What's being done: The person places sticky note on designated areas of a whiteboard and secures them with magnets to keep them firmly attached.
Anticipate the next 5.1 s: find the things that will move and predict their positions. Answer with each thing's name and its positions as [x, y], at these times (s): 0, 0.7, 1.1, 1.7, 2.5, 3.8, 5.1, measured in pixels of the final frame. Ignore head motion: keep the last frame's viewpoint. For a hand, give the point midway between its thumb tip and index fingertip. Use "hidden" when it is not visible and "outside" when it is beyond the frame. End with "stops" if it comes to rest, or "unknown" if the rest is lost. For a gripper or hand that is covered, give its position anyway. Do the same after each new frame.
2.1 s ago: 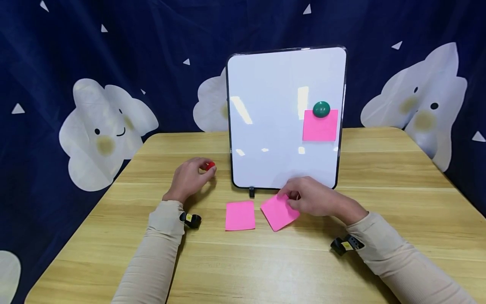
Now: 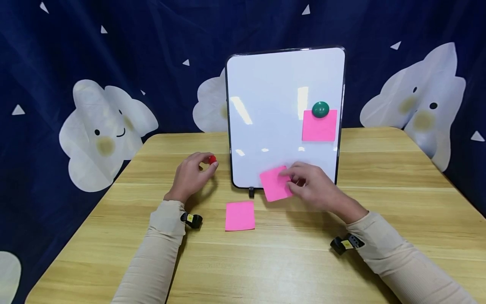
pink sticky note: [276, 183] [282, 170] [282, 168] [285, 163] stops
round red magnet: [212, 160] [213, 156] [213, 155] [220, 152] [238, 142] [265, 139] [277, 142]
left hand: [214, 161] [214, 156] [214, 155] [221, 151] [240, 142] [268, 139] [278, 143]
right hand: [283, 183] [290, 170] [290, 168] [292, 163] stops

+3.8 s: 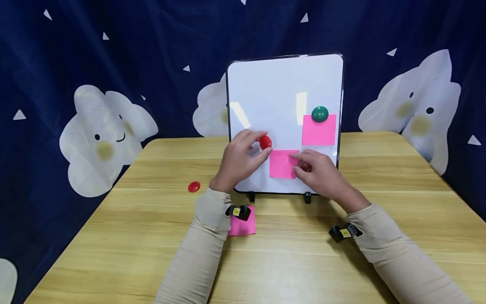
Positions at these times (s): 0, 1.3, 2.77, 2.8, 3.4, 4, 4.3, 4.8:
round red magnet: [265, 143] [277, 146] [286, 148] stops
left hand: [268, 142] [279, 147] [287, 150] stops

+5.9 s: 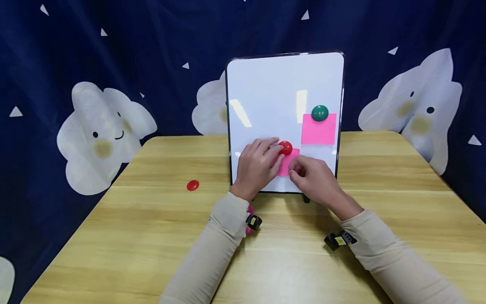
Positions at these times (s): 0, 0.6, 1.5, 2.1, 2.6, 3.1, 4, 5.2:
left hand: [282, 151] [271, 155] [243, 161] [229, 164] [217, 168] [205, 171] [197, 181] [194, 187]
right hand: [289, 172] [276, 183] [258, 204] [248, 214] [247, 218] [249, 220] [249, 217] [253, 208]

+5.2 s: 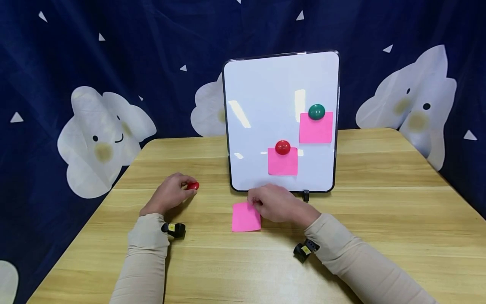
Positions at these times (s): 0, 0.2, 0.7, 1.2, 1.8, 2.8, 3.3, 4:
pink sticky note: [246, 217] [247, 215] [248, 211] [247, 211] [247, 207] [246, 206] [246, 206] [245, 202]
left hand: [194, 188] [194, 188] [194, 188] [194, 187] [194, 187] [194, 183] [195, 182] [196, 177]

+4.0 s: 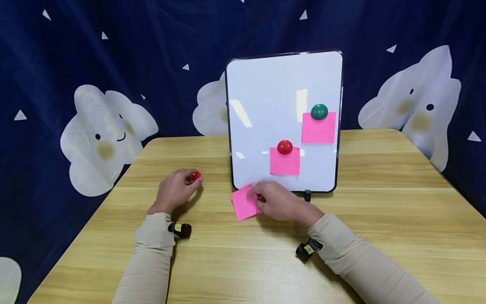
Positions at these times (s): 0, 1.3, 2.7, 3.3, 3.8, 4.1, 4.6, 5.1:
pink sticky note: [247, 202] [246, 193] [247, 188] [249, 182] [251, 179] [252, 175] [254, 167] [252, 155]
round red magnet: [196, 177] [205, 176] [210, 173] [212, 171] [213, 171] [214, 171] stops
left hand: [198, 176] [206, 177] [210, 174] [211, 171] [213, 171] [215, 172] stops
right hand: [250, 201] [249, 192] [252, 187] [255, 181] [256, 176] [258, 172] [259, 164] [256, 151]

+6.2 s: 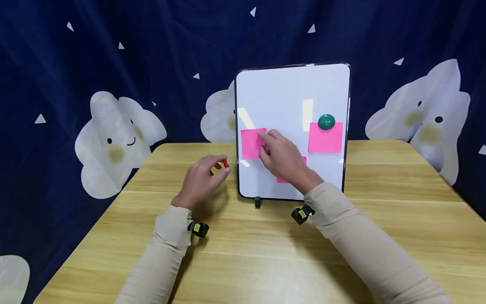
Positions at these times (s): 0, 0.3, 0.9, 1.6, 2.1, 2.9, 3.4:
round red magnet: [226, 163] [228, 159] [230, 145] [231, 129] [238, 124] [245, 123] [251, 124]
left hand: [227, 165] [229, 161] [231, 146] [232, 130] [241, 124] [247, 123] [253, 125]

